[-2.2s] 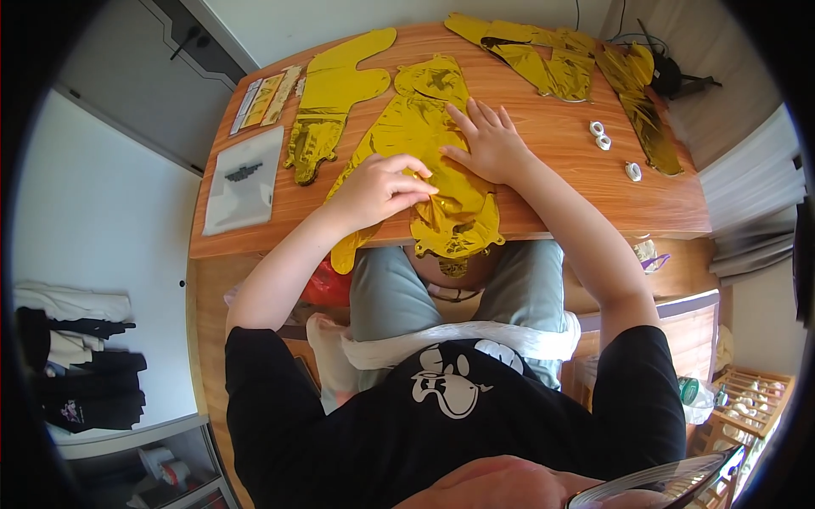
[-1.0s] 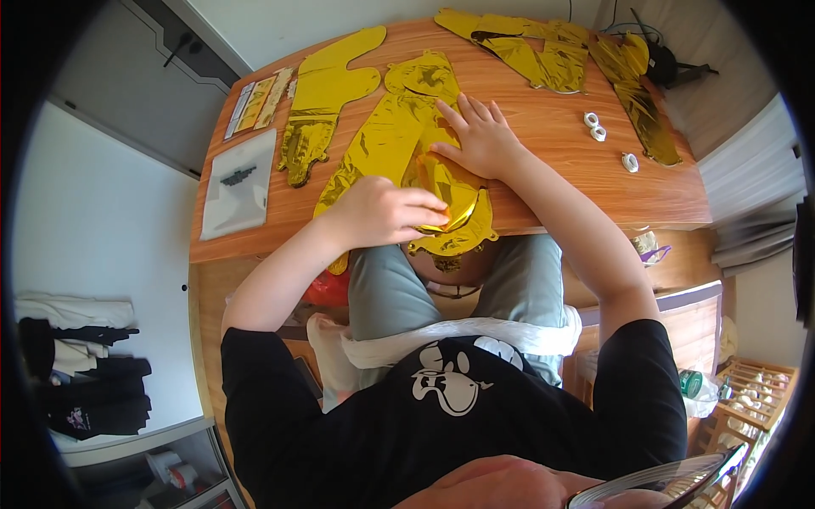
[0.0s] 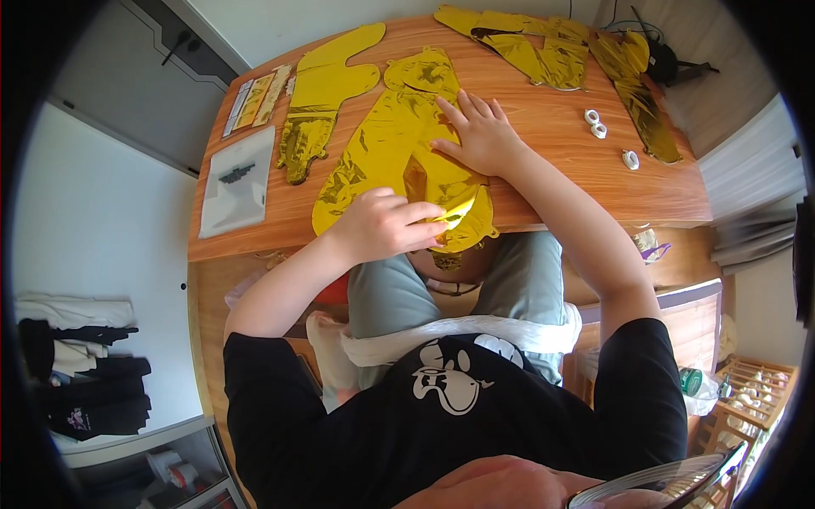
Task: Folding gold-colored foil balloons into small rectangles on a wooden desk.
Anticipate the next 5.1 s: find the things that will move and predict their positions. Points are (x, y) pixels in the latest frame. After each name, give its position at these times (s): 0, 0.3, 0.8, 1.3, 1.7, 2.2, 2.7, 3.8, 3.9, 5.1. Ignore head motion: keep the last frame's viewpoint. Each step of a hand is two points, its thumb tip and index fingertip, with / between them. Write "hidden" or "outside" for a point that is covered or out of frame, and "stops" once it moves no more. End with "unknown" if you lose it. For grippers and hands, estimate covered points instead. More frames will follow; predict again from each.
left hand: (430, 241)/(444, 225) (453, 224)/(462, 209) (412, 221)/(441, 214) (413, 220)/(446, 210) (423, 222)/(442, 217) (395, 209)/(429, 197) (425, 236)/(444, 227) (451, 214)/(483, 199) (452, 209)/(483, 191) (441, 220)/(432, 150)

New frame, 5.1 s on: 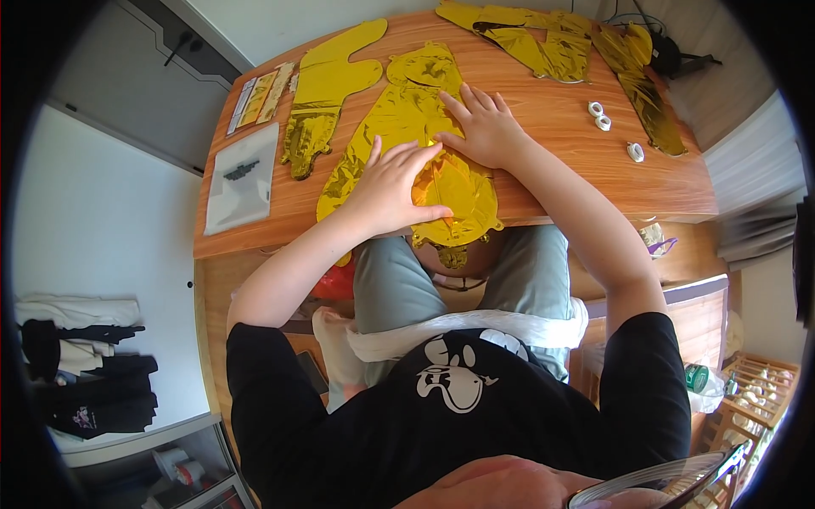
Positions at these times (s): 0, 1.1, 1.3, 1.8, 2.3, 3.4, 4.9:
gold foil balloon: (419, 137) (430, 150) (433, 153) (422, 150) (410, 146) (447, 139) (440, 138)
left hand: (445, 213)/(435, 144) (447, 228)/(437, 128) (447, 230)/(440, 130) (359, 181)/(341, 161) (342, 236)/(354, 240) (435, 163)/(427, 106) (435, 165)/(439, 117)
right hand: (438, 136)/(444, 89) (438, 144)/(443, 90) (440, 144)/(443, 90) (435, 151)/(443, 90) (436, 155)/(447, 94) (458, 122)/(446, 97) (439, 182)/(425, 173)

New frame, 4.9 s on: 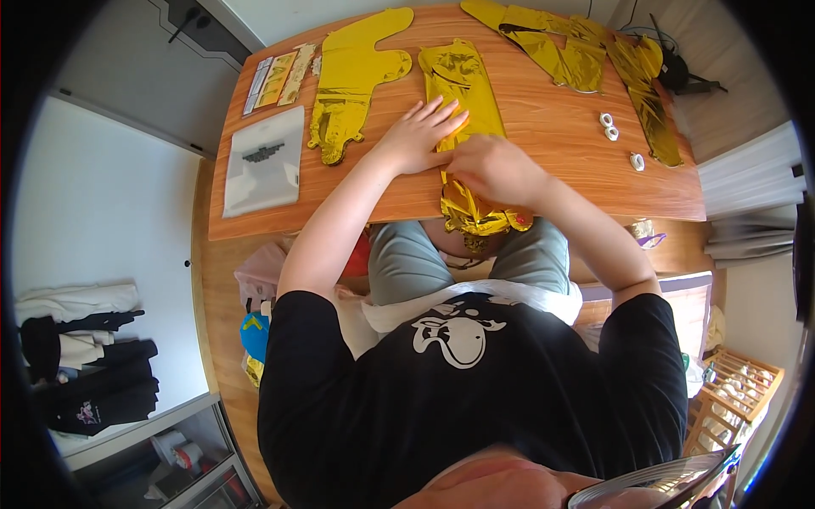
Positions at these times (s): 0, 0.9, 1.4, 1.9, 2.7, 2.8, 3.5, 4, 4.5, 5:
left hand: (459, 156)/(465, 112) (434, 128)/(429, 91) (432, 128)/(430, 82) (434, 128)/(427, 68) (473, 145)/(460, 96) (471, 143)/(459, 95) (474, 155)/(477, 107) (475, 165)/(479, 108) (470, 154)/(479, 109) (476, 163)/(479, 108)
right hand: (466, 175)/(454, 166) (465, 194)/(443, 181) (464, 193)/(442, 181) (466, 195)/(442, 181) (496, 138)/(485, 124) (501, 126)/(492, 114) (516, 157)/(502, 135) (530, 176)/(509, 171) (489, 185)/(485, 164) (493, 176)/(487, 164)

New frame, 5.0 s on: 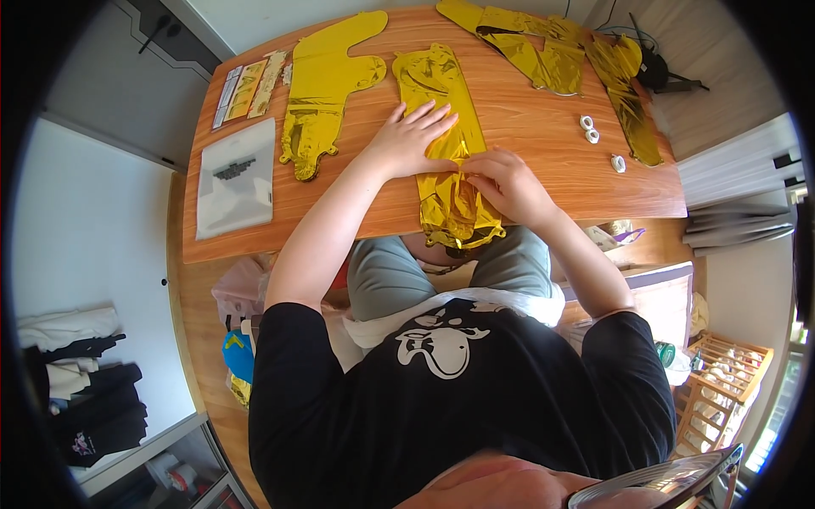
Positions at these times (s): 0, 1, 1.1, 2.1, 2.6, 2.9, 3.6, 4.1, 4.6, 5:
gold foil balloon: (450, 145) (448, 147) (450, 147) (456, 175) (456, 175) (456, 174) (454, 177) (455, 176) (455, 174) (449, 154)
right hand: (473, 186)/(466, 174) (478, 219)/(461, 145) (488, 196)/(476, 153) (492, 229)/(471, 210) (489, 237)/(466, 222) (491, 238)/(469, 225) (498, 234)/(480, 218) (497, 234)/(479, 219) (491, 240)/(470, 223) (478, 192)/(464, 170)

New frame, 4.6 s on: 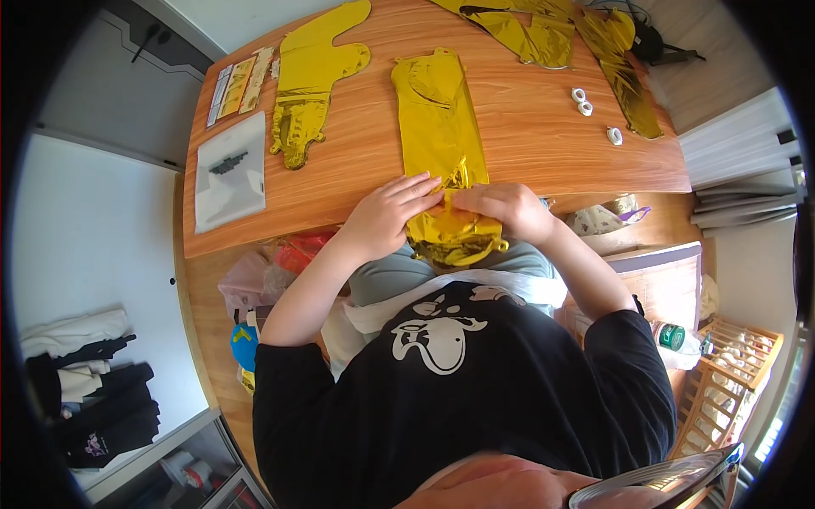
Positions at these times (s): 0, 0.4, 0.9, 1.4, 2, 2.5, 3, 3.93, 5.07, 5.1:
gold foil balloon: (443, 153) (436, 133) (430, 127) stops
left hand: (408, 217)/(439, 192) (414, 175)/(421, 164) (414, 180)/(388, 131) (418, 187)/(384, 138) (451, 223)/(449, 185) (453, 222)/(455, 187) (451, 220)/(455, 187) (421, 217)/(410, 182) (403, 229)/(409, 199) (403, 229)/(408, 200)
right hand: (484, 218)/(460, 201) (468, 170)/(453, 148) (455, 158)/(452, 144) (451, 151)/(455, 142) (457, 150)/(461, 135) (487, 177)/(493, 144) (489, 182)/(499, 152) (430, 214)/(402, 156) (428, 196)/(404, 145) (436, 191)/(414, 141)

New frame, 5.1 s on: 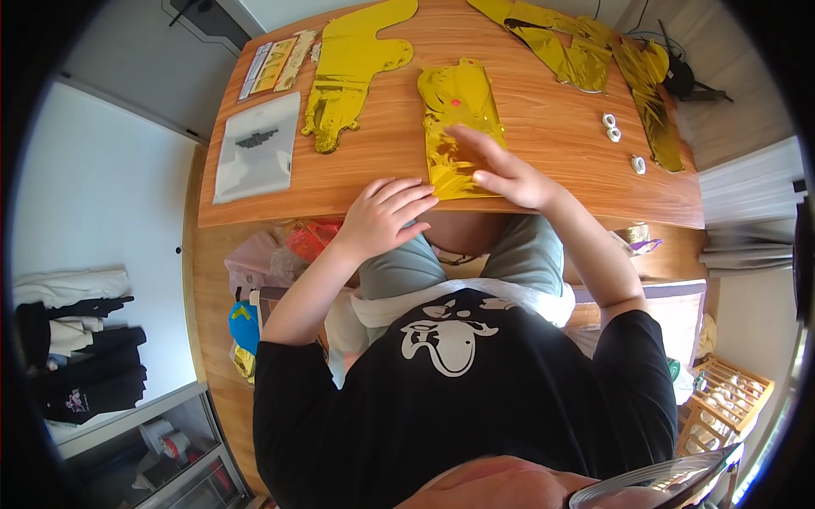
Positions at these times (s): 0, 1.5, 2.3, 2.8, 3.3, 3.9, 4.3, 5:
gold foil balloon: (462, 127) (461, 168) (464, 170) (463, 155) (457, 141) (462, 175) stops
left hand: (424, 228)/(434, 199) (424, 210)/(437, 169) (421, 201)/(442, 172) (427, 194)/(440, 170) (441, 176)/(436, 163) (429, 207)/(455, 176) (437, 211)/(458, 182) (436, 212)/(461, 182)
right hand: (464, 194)/(448, 142) (505, 207)/(487, 174) (506, 197)/(485, 177) (501, 187)/(490, 173) (494, 173)/(502, 172) (504, 198)/(491, 186) stops

